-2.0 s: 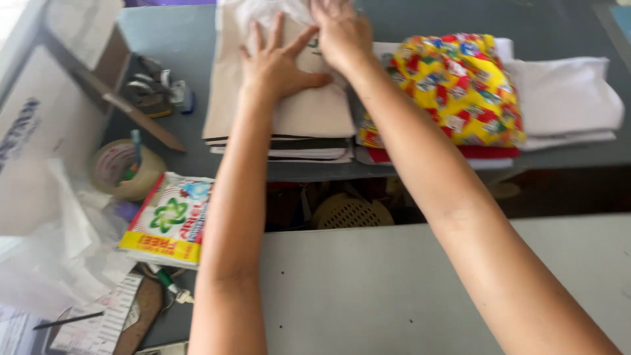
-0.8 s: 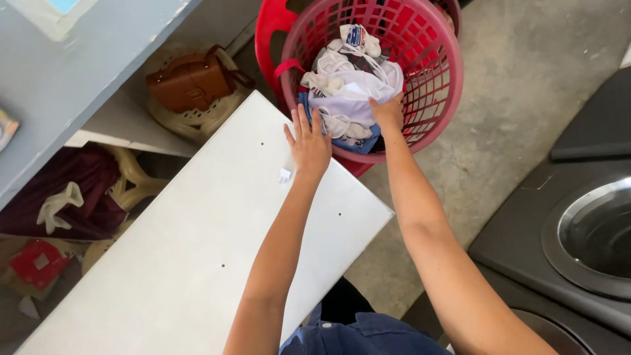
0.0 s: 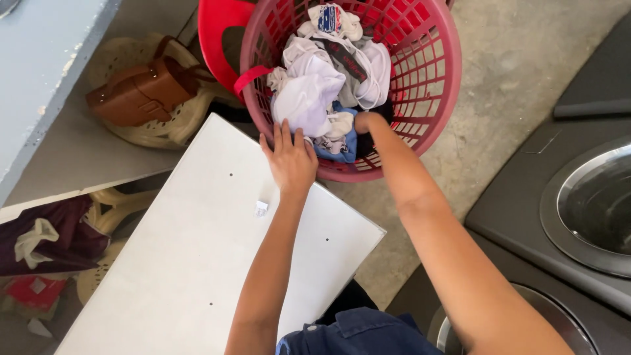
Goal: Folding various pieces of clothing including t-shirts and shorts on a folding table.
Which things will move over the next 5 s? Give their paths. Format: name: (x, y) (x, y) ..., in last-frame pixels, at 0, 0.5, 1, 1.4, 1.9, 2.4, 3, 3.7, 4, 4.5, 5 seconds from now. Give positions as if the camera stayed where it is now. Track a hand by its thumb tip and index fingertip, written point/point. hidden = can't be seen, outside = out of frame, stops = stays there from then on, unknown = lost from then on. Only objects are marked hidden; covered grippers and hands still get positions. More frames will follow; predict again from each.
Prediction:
black printed t-shirt: (369, 136) (374, 138) (405, 134) (332, 326) outside outside outside outside outside outside outside
left hand: (306, 143)/(300, 129) (347, 157)/(324, 115) (379, 120)/(387, 116) (237, 237)/(249, 198) outside/(326, 308) (447, 336)/(436, 329) outside outside outside outside outside
right hand: (359, 122)/(361, 121) (369, 111)/(366, 104) (407, 148)/(407, 106) (479, 205)/(434, 171) (547, 338)/(530, 309) outside/(417, 341) outside outside outside outside outside

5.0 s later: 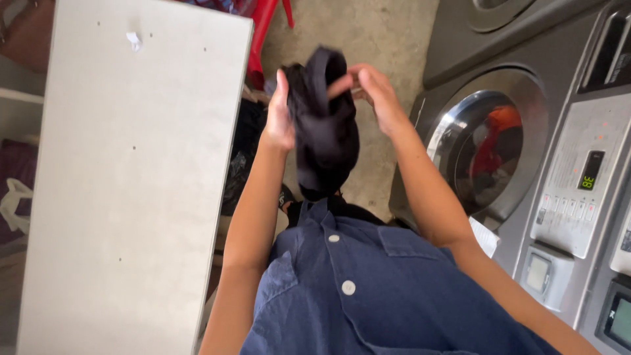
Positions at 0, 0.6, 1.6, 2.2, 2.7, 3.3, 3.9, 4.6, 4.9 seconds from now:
black printed t-shirt: (321, 123) (324, 80) (299, 93) (323, 77) (313, 112) (316, 119) (308, 141) (312, 120) (323, 127)
left hand: (287, 71)/(335, 71) (257, 91)/(301, 95) (253, 113)/(253, 101) (232, 73)/(268, 65) (291, 109)/(285, 102) (306, 123)/(294, 105) (262, 103)/(309, 99) (304, 108)/(316, 101) (309, 99)/(332, 106)
right hand: (346, 78)/(339, 79) (390, 62)/(391, 64) (339, 86)/(329, 73) (415, 26)/(386, 39) (348, 81)/(338, 65) (339, 84)/(320, 93) (335, 89)/(327, 99) (335, 111)/(337, 82) (329, 110)/(335, 97)

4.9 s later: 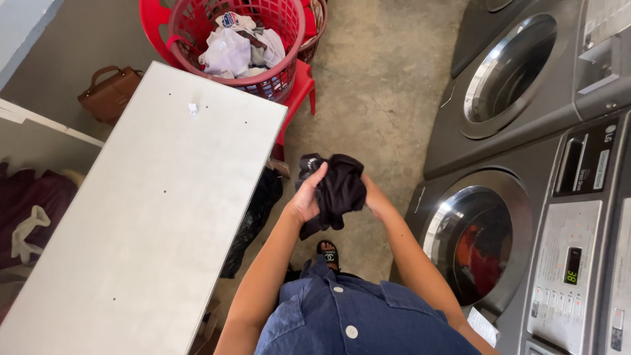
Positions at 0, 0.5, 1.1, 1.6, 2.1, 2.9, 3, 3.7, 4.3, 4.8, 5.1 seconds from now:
black printed t-shirt: (336, 189) (335, 188) (333, 192) (339, 177) (295, 197) (327, 194) (332, 192) (335, 195) (346, 160) (353, 152) (323, 162)
left hand: (330, 163)/(346, 173) (317, 173)/(328, 180) (306, 199)/(302, 191) (280, 184)/(265, 188) (321, 170)/(292, 175) (325, 186)/(319, 177) (328, 192)/(321, 182) (302, 184)/(306, 169) (236, 187)/(233, 175) (237, 150)/(231, 144) (206, 158)/(214, 155)
right hand: (343, 176)/(349, 168) (373, 177)/(374, 166) (369, 162)/(381, 175) (398, 144)/(401, 145) (323, 195)/(325, 186) (334, 179)/(338, 178) (337, 181)/(341, 179) (371, 159)/(375, 157) (478, 116)/(471, 121) (497, 108)/(492, 100) (454, 114)/(449, 110)

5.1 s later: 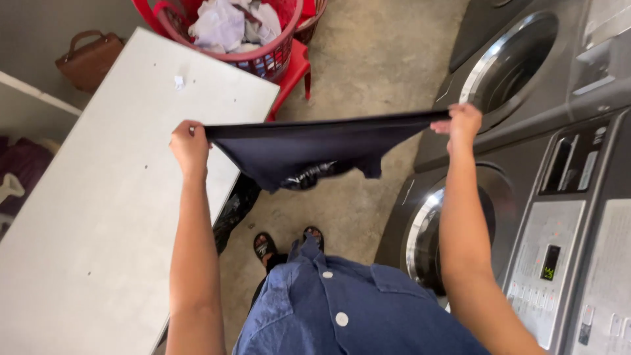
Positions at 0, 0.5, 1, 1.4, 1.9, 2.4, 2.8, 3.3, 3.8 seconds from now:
black printed t-shirt: (315, 148) (294, 137) (299, 133) (302, 196) (303, 181) (304, 183) (287, 159) (296, 155) (272, 161)
left hand: (196, 132)/(205, 129) (168, 147)/(167, 147) (172, 138)/(174, 135) (265, 132)/(275, 132) (300, 137)/(308, 129) (252, 120)/(260, 113) (250, 108)/(258, 102) (258, 93)/(270, 91) (150, 122)/(155, 114)
right hand: (451, 113)/(447, 108) (418, 69)/(422, 67) (428, 86)/(434, 87) (335, 198)/(331, 188) (319, 186)/(322, 183) (329, 164)/(324, 165) (328, 160)/(331, 160) (361, 166)/(364, 159) (393, 137)/(394, 132)

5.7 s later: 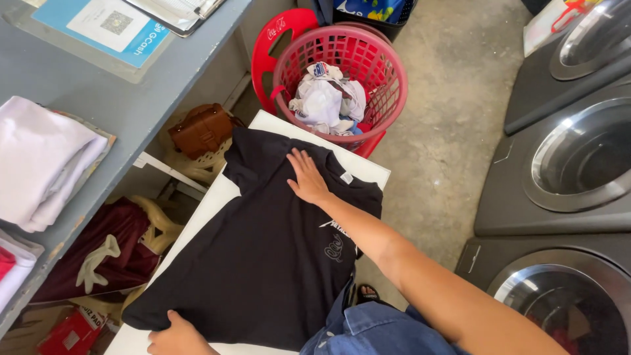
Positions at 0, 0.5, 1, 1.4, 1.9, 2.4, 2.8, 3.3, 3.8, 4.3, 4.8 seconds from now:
black printed t-shirt: (266, 251) (294, 264) (313, 333) (321, 332) (273, 302) (197, 228) (246, 250) (257, 271) (267, 276) (270, 270) (254, 272)
left hand: (166, 314)/(159, 337) (244, 336)/(245, 339) outside outside outside outside outside outside (305, 224)/(300, 226) (163, 334)/(146, 327) outside
right hand: (290, 179)/(290, 155) (326, 199)/(324, 196) (388, 213)/(384, 204) (381, 170)/(374, 168) (332, 122)/(328, 121) (325, 90)/(326, 82) (343, 165)/(349, 160) (334, 181)/(336, 174) (306, 179)/(303, 173) (270, 153)/(276, 141) (273, 151)/(277, 142)

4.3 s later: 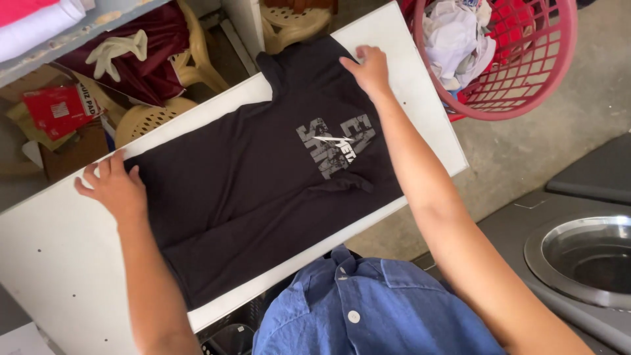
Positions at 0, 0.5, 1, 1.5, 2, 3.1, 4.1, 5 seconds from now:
black printed t-shirt: (266, 177) (251, 171) (263, 186) (257, 198) (265, 201) (311, 155) (314, 162) (314, 135)
left hand: (135, 168)/(122, 151) (87, 188)/(69, 184) (221, 185)/(220, 183) (262, 165)/(252, 154) (117, 232)/(111, 235) (345, 157)/(315, 129) (251, 150)/(248, 151) (272, 146)/(268, 149)
right hand: (344, 59)/(358, 50) (351, 61)/(363, 53) (358, 125)/(368, 127) (361, 129)/(377, 108) (328, 145)/(336, 111) (396, 116)/(366, 124) (327, 133)/(344, 106) (328, 102)/(346, 75)

